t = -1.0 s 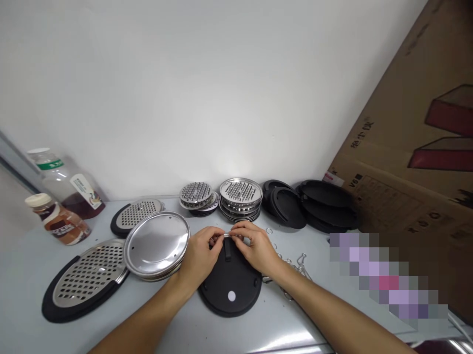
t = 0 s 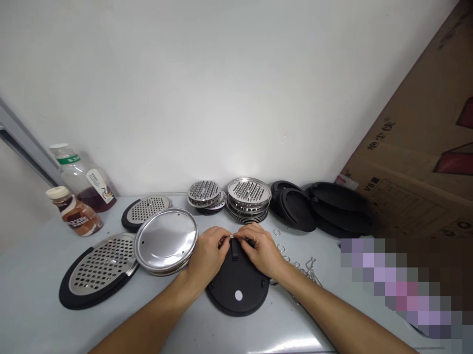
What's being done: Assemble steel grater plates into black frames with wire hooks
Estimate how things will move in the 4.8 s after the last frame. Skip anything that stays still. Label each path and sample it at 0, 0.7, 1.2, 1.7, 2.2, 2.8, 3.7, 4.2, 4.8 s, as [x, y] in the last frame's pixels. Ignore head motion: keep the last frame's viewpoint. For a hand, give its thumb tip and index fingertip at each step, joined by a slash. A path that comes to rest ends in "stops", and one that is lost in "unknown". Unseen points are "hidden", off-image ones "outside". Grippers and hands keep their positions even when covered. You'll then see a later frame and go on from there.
wire hook with ring: [233, 235] [233, 235] [233, 236] [234, 236] [235, 236] [235, 236] [239, 236] [239, 235] [250, 233]
left hand: [226, 238]/[233, 239] [223, 246]/[237, 235] [224, 246]/[237, 238] [225, 247]/[240, 238] [226, 247]/[241, 237] [223, 246]/[238, 236] [276, 284]/[275, 284] unknown
right hand: [243, 239]/[231, 238] [243, 239]/[230, 239] [242, 241]/[230, 241] [243, 241]/[231, 242] [245, 240]/[234, 243] [246, 241]/[237, 240] [247, 240]/[238, 237] [247, 239]/[236, 233] [256, 234]/[246, 227]

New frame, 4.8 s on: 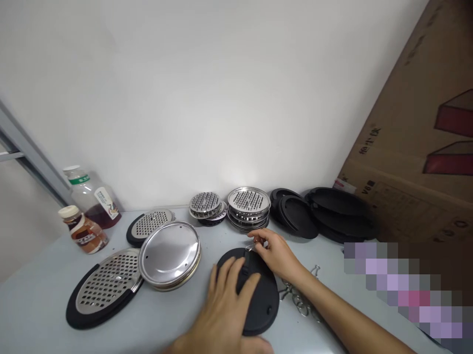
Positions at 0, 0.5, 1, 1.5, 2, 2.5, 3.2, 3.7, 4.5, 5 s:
round steel grater in black frame: [246, 289] [244, 289] [222, 261] [154, 203] [150, 214] stops
wire hook with ring: [251, 243] [259, 243] [261, 242] hidden hidden hidden hidden hidden hidden hidden
plain round steel tray: [169, 253] [169, 253] [169, 253] [169, 253] [169, 253] [169, 253] [169, 251] [212, 271] [242, 286] [242, 286]
left hand: [271, 348]/[259, 272] [240, 329]/[250, 278] [202, 260]/[202, 247] [139, 206]/[140, 206] [139, 217]/[140, 218] [139, 216]/[132, 219] [158, 228]/[159, 228] [199, 230]/[202, 229] [220, 213]/[216, 206] [216, 210]/[208, 196]
right hand: [258, 243]/[247, 236] [254, 234]/[259, 241] [255, 233]/[253, 238] [245, 248]/[244, 250] [243, 253]/[243, 256] [246, 255]/[244, 256] [249, 253]/[246, 255] [255, 238]/[254, 240] [255, 249]/[253, 257] [256, 248]/[254, 255]

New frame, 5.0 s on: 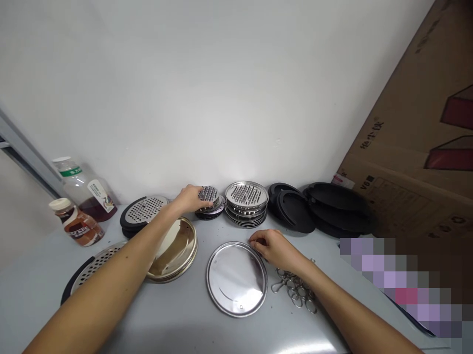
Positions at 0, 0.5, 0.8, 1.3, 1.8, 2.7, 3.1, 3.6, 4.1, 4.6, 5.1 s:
small perforated steel disc: [206, 195] [207, 194] [207, 193] [228, 253] [233, 269] [235, 273] [238, 280] stops
left hand: [213, 204]/[205, 190] [214, 201]/[206, 194] [213, 199]/[204, 194] [227, 276]/[232, 256] [229, 295]/[236, 273] [234, 301]/[242, 272] [237, 309]/[244, 279] [239, 309]/[243, 267] [240, 312]/[249, 269] [233, 309]/[236, 253] [231, 303]/[232, 255]
right hand: [253, 242]/[250, 249] [253, 244]/[249, 249] [253, 245]/[249, 249] [255, 243]/[251, 246] [251, 250]/[248, 252] [251, 249]/[248, 252] [252, 251]/[248, 254] [254, 250]/[248, 254] [255, 251]/[249, 256] [254, 251]/[247, 255] [256, 251]/[251, 259]

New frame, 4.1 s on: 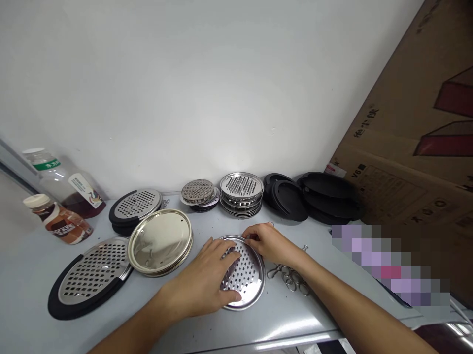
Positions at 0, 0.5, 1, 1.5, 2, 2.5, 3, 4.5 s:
slotted steel grater plate: [241, 185] [241, 185] [241, 185] [241, 185] [240, 187] [240, 185] [239, 262] [233, 266]
left hand: [236, 300]/[245, 259] [230, 298]/[231, 244] [228, 292]/[228, 246] [225, 303]/[222, 243] [220, 307]/[214, 266] [219, 306]/[214, 267] [218, 307]/[202, 247] [218, 299]/[215, 255]
right hand: [250, 241]/[244, 246] [249, 241]/[243, 245] [251, 241]/[246, 249] [255, 215]/[249, 214] [257, 199]/[253, 202] [267, 195]/[263, 188] [256, 238]/[248, 237] [255, 306]/[242, 248]

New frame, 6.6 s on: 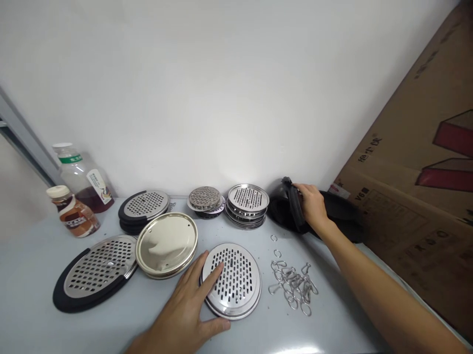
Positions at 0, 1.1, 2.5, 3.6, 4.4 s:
black round plastic frame: [294, 206] [298, 189] [244, 273] [238, 276] [247, 248]
left hand: [216, 317]/[221, 265] [217, 318]/[221, 265] [218, 323]/[219, 264] [220, 309]/[219, 257] [217, 307]/[209, 248]
right hand: [300, 193]/[290, 185] [315, 178]/[312, 173] [260, 262]/[255, 247] [263, 307]/[245, 248] [268, 253]/[258, 236]

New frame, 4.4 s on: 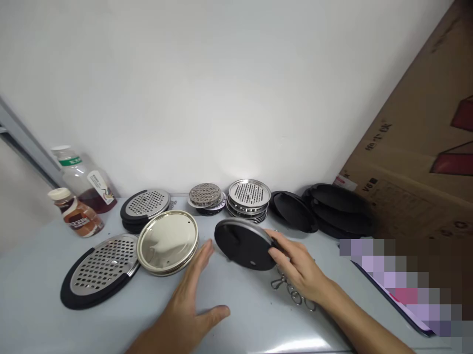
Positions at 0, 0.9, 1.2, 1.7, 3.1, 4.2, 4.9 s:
black round plastic frame: [246, 245] [235, 281] [234, 280] [234, 281] [230, 289] stops
wire snap hook: hidden hidden hidden hidden [261, 259] [273, 224] [272, 224]
left hand: [218, 303]/[208, 246] [220, 319]/[230, 270] [221, 319]/[230, 272] [220, 318]/[230, 273] [217, 331]/[229, 280] [273, 261]/[275, 260] [271, 254]/[274, 251]
right hand: [269, 249]/[258, 232] [255, 269]/[254, 272] [261, 264]/[258, 265] [288, 282]/[270, 275] [274, 265]/[260, 255] [273, 227]/[268, 218] [273, 227]/[268, 220]

